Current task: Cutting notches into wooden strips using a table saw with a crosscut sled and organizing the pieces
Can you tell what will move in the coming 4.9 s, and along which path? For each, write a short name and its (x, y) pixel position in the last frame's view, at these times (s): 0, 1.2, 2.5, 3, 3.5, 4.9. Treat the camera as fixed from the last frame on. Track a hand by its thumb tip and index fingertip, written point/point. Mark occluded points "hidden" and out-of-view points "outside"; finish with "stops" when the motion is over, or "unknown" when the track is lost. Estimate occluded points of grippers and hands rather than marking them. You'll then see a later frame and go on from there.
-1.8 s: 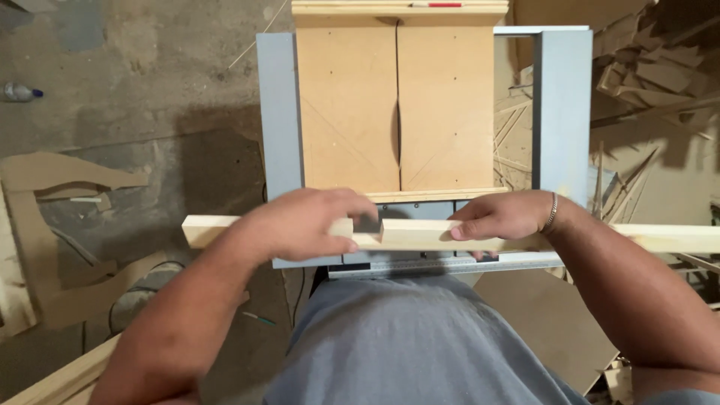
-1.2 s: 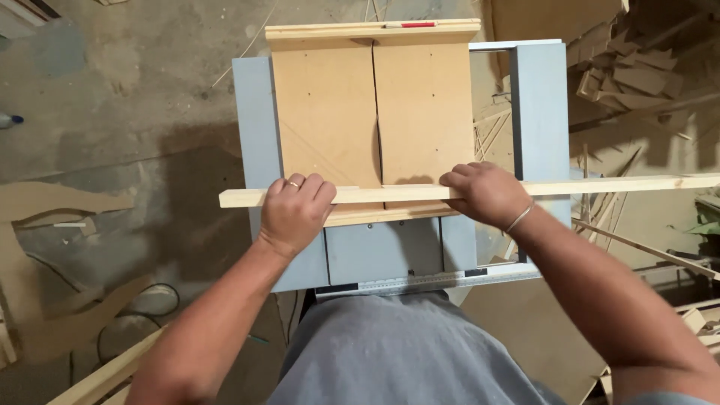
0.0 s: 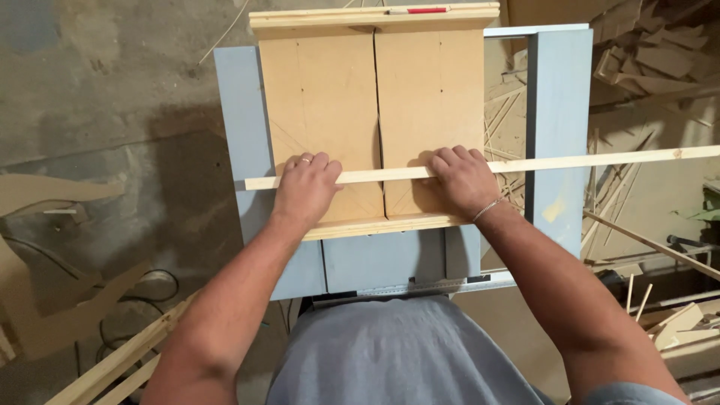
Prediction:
notched pine strip: (489, 168) (489, 155) (502, 151) (490, 148) (487, 148) (511, 216)
left hand: (339, 187)/(329, 177) (343, 177)/(334, 167) (355, 175)/(346, 164) (339, 174)/(331, 164) (332, 175)/(326, 163) (347, 211)/(359, 202)
right hand: (426, 180)/(436, 167) (434, 169)/(440, 153) (446, 166)/(452, 150) (433, 164)/(438, 148) (425, 165)/(433, 149) (487, 203)/(481, 199)

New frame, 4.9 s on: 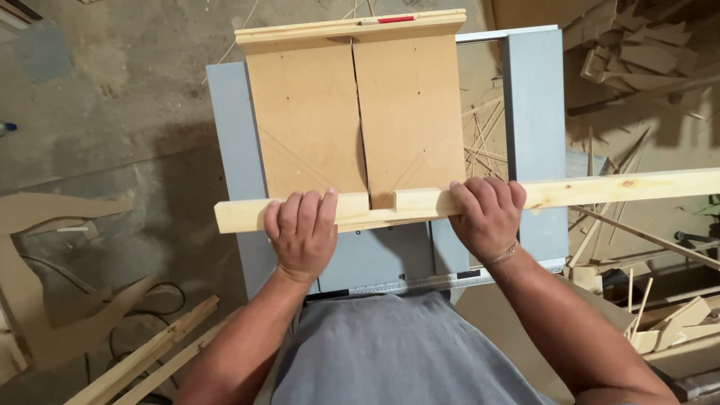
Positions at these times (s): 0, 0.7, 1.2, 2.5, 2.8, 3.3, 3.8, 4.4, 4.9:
notched pine strip: (478, 199) (467, 205) (467, 201) (404, 217) (304, 262) (223, 388) outside (8, 378) outside
notched pine strip: (163, 371) (163, 371) (163, 371) (163, 371) (163, 371) (163, 371) (163, 371) (163, 371) outside
left hand: (323, 202)/(334, 192) (310, 205)/(320, 201) (301, 206)/(314, 201) (206, 212)/(215, 208) (145, 291)/(42, 309) outside outside outside outside
right hand: (459, 190)/(453, 187) (458, 193)/(453, 190) (454, 188)/(452, 187) (486, 234)/(490, 208) (464, 306)/(467, 284) (371, 388)/(364, 373) outside outside outside

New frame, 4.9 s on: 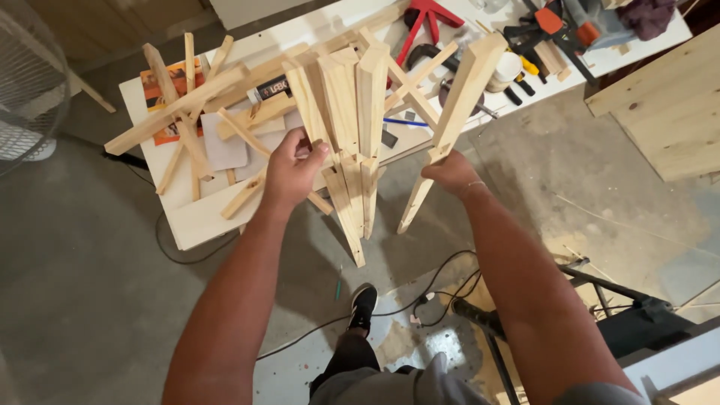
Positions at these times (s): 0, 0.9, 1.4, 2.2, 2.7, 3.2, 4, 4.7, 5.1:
notched pine strip: (440, 152) (444, 126) (396, 186) stops
notched pine strip: (369, 158) (369, 158) (373, 149) (463, 236) (535, 310) outside outside outside outside
notched pine strip: (330, 166) (331, 170) (328, 165) (424, 237) stops
left hand: (326, 145)/(314, 132) (328, 184)/(322, 169) (331, 196)/(326, 168) (459, 296)/(443, 249) (582, 384)/(559, 372) outside outside outside outside
right hand: (421, 175)/(430, 156) (433, 150)/(440, 145) (370, 151)/(368, 139) (474, 230)/(478, 240) outside outside outside outside outside

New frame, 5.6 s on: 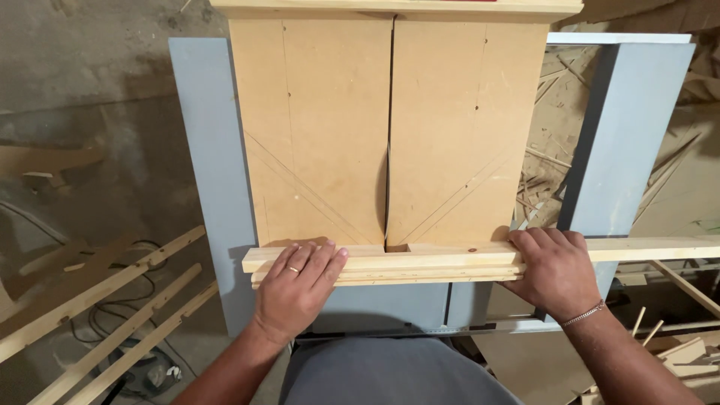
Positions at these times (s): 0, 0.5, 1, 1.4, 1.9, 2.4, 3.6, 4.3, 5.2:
notched pine strip: (484, 253) (481, 249) (477, 245) (476, 243) (476, 240) (476, 228) (491, 239) (470, 266) (460, 262)
wooden crosscut sled: (389, 135) (388, 133) (388, 131) (387, 128) (387, 125) (386, 117) (386, 119) (385, 151) (388, 148)
left hand: (337, 256)/(342, 252) (335, 251)/(342, 247) (333, 247)/(341, 243) (331, 245)/(340, 240) (330, 242)/(340, 236) (328, 227)/(338, 222) (326, 248)/(341, 234) (341, 285)/(328, 267) (334, 275)/(326, 258)
right hand: (498, 272)/(512, 241) (498, 267)/(512, 236) (499, 265)/(515, 235) (499, 265)/(514, 233) (501, 261)/(515, 232) (498, 249)/(518, 219) (486, 256)/(502, 219) (524, 286)/(524, 251) (496, 286)/(508, 247)

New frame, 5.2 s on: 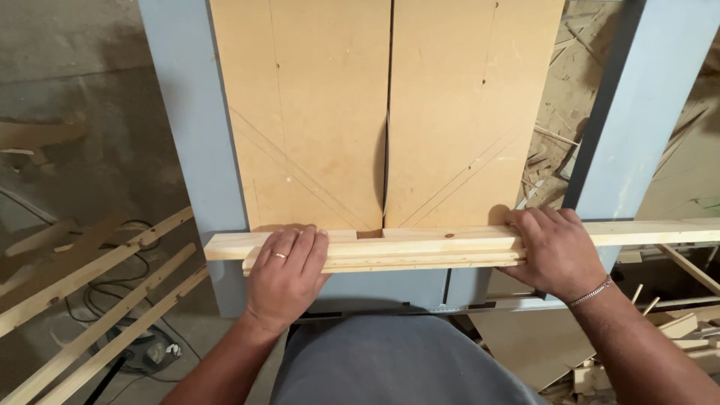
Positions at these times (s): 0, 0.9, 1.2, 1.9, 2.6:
notched pine strip: (464, 239) (462, 223) (462, 221) (462, 201) (469, 150)
wooden crosscut sled: (388, 117) (387, 108) (387, 105) (386, 87) (388, 56)
left hand: (331, 252)/(323, 235) (324, 232)/(320, 217) (326, 231)/(320, 215) (326, 219)/(317, 194) (338, 181)/(312, 148)
right hand: (499, 263)/(513, 223) (499, 250)/(521, 209) (498, 249)/(521, 209) (499, 227)/(526, 187) (501, 183)/(540, 142)

